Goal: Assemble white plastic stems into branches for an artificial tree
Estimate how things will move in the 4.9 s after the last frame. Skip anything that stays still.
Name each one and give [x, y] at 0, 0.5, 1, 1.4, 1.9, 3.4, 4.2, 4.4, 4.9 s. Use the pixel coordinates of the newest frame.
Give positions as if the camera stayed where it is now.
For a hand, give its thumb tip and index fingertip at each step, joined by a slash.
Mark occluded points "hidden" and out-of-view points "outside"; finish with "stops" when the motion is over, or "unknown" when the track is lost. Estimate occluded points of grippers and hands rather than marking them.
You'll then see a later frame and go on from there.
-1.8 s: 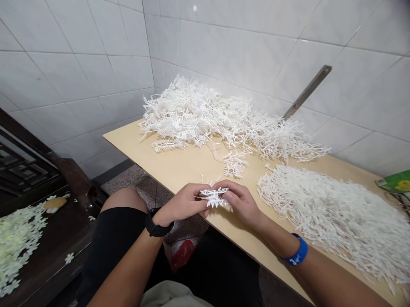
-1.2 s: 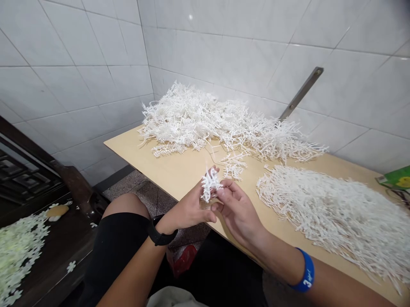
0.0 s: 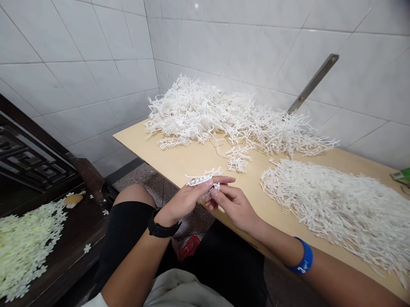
white plastic branched sprig: [205, 179] [178, 169] [199, 180] [207, 181] [188, 176] [187, 172] [202, 178] [176, 168] [201, 177]
left hand: [212, 179]/[229, 181] [182, 156]/[194, 163] [199, 164]/[218, 161] [210, 172]/[229, 176] [190, 160]/[201, 175] [184, 158]/[206, 156] [205, 170]/[225, 168] [186, 161]/[204, 165] [212, 178]/[218, 170]
right hand: [210, 193]/[209, 207] [211, 199]/[223, 210] [213, 185]/[209, 182] [206, 194]/[219, 209] [208, 202]/[231, 211] [216, 181]/[226, 191] [210, 194]/[215, 205] [207, 206]/[217, 218] [215, 185]/[212, 185]

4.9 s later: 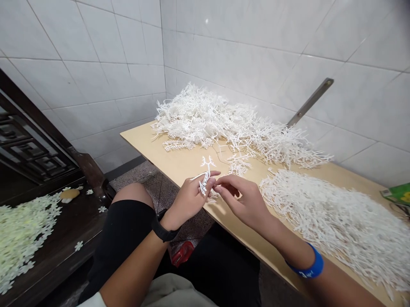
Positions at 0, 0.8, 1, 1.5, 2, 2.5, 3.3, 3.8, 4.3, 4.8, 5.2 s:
white plastic branched sprig: [205, 179] [216, 185] [213, 187] [211, 186] [213, 188] [215, 189] [229, 209] [242, 215] [237, 204] [217, 191] [214, 186]
left hand: [215, 180]/[221, 173] [212, 177]/[225, 173] [213, 175]/[224, 176] [215, 177]/[213, 190] [216, 181]/[216, 178] [218, 181]/[220, 181] [227, 196]/[228, 199] [230, 220]/[235, 189] [225, 198]/[240, 194] [220, 180]/[228, 191] [217, 176]/[224, 183]
right hand: [218, 187]/[215, 187] [217, 184]/[217, 186] [215, 186]/[220, 184] [215, 189]/[215, 186] [215, 205]/[211, 197] [213, 199]/[212, 206] [217, 206]/[217, 202] [214, 216]/[223, 221] [209, 206]/[224, 223] [210, 201]/[221, 218] [210, 197]/[218, 212]

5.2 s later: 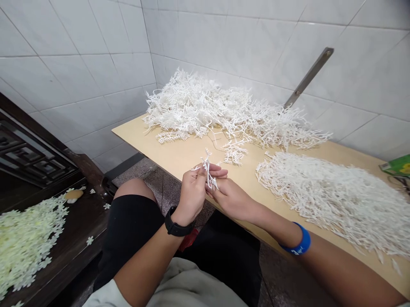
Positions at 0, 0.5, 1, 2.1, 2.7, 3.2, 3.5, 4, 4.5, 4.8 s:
white plastic branched sprig: [208, 173] [218, 171] [211, 169] [211, 166] [206, 162] [202, 161] [203, 160] [209, 167] [207, 164] [206, 165]
left hand: [209, 163]/[218, 169] [214, 166]/[226, 163] [215, 166]/[224, 161] [214, 163]/[222, 159] [212, 161]/[218, 160] [207, 160]/[215, 168] [208, 160]/[217, 159] [207, 159]/[216, 164] [212, 162]/[220, 156] [206, 160]/[216, 160]
right hand: [204, 185]/[213, 198] [208, 177]/[213, 193] [215, 167]/[217, 179] [215, 168]/[211, 171] [217, 169]/[214, 173] [214, 178]/[220, 188] [220, 171]/[215, 171] [213, 175]/[220, 184] [212, 170]/[210, 172] [210, 176]/[217, 182]

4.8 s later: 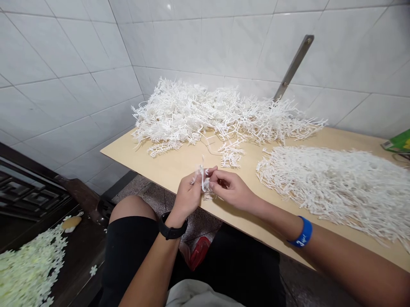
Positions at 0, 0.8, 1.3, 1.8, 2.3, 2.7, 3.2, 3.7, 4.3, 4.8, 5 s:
white plastic branched sprig: [202, 176] [187, 168] [200, 171] [202, 173] [201, 172] [191, 167] [201, 173] [186, 168] [240, 187] hidden hidden
left hand: [201, 170]/[213, 167] [194, 166]/[206, 168] [205, 171]/[214, 163] [206, 172]/[217, 167] [201, 170]/[210, 174] [196, 166]/[207, 161] [205, 171]/[215, 171] [193, 167]/[201, 167] [211, 183]/[215, 177] [168, 174]/[177, 166] [168, 177]/[177, 171]
right hand: [208, 187]/[216, 192] [213, 186]/[218, 194] [208, 186]/[206, 187] [210, 185]/[211, 191] [213, 187]/[211, 193] [218, 180]/[210, 179] [208, 185]/[211, 193] [218, 181]/[207, 175] [225, 191]/[226, 196] [215, 167]/[212, 151] [191, 194]/[184, 179]

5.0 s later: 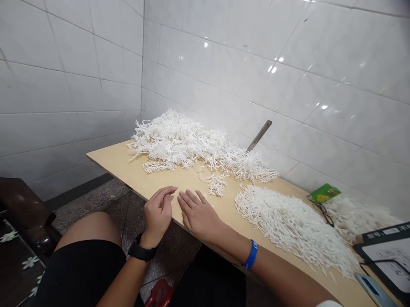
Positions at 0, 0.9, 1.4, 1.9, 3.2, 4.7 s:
white plastic branched sprig: [217, 184] [215, 184] [192, 200] [203, 198] [200, 209] [198, 197]
left hand: [167, 195]/[175, 191] [165, 194]/[174, 191] [183, 200]/[195, 183] [190, 191]/[189, 193] unknown
right hand: [183, 215]/[178, 199] [219, 195]/[219, 187] [195, 201]/[196, 211] [213, 200]/[208, 190] [210, 186]/[218, 198] [211, 193]/[205, 189]

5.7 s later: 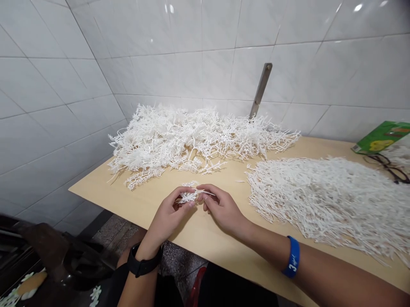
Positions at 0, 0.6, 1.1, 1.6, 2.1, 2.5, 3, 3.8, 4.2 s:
white plastic branched sprig: [191, 196] [190, 198] [197, 199] [195, 194] [200, 192] [204, 200] [202, 205] [192, 211] [180, 208]
left hand: [195, 200]/[194, 192] [198, 205]/[189, 199] [191, 199]/[195, 192] [186, 195]/[191, 187] [189, 202]/[200, 189] [193, 209]/[205, 195] [191, 212]/[205, 201] [201, 217]/[217, 218] [189, 195]/[202, 207]
right hand: [203, 196]/[196, 191] [207, 192]/[203, 194] [209, 190]/[205, 188] [213, 191]/[208, 192] [198, 197]/[200, 204] [196, 207]/[201, 216] [196, 214]/[196, 227] [189, 225]/[200, 240] [185, 223]/[199, 236]

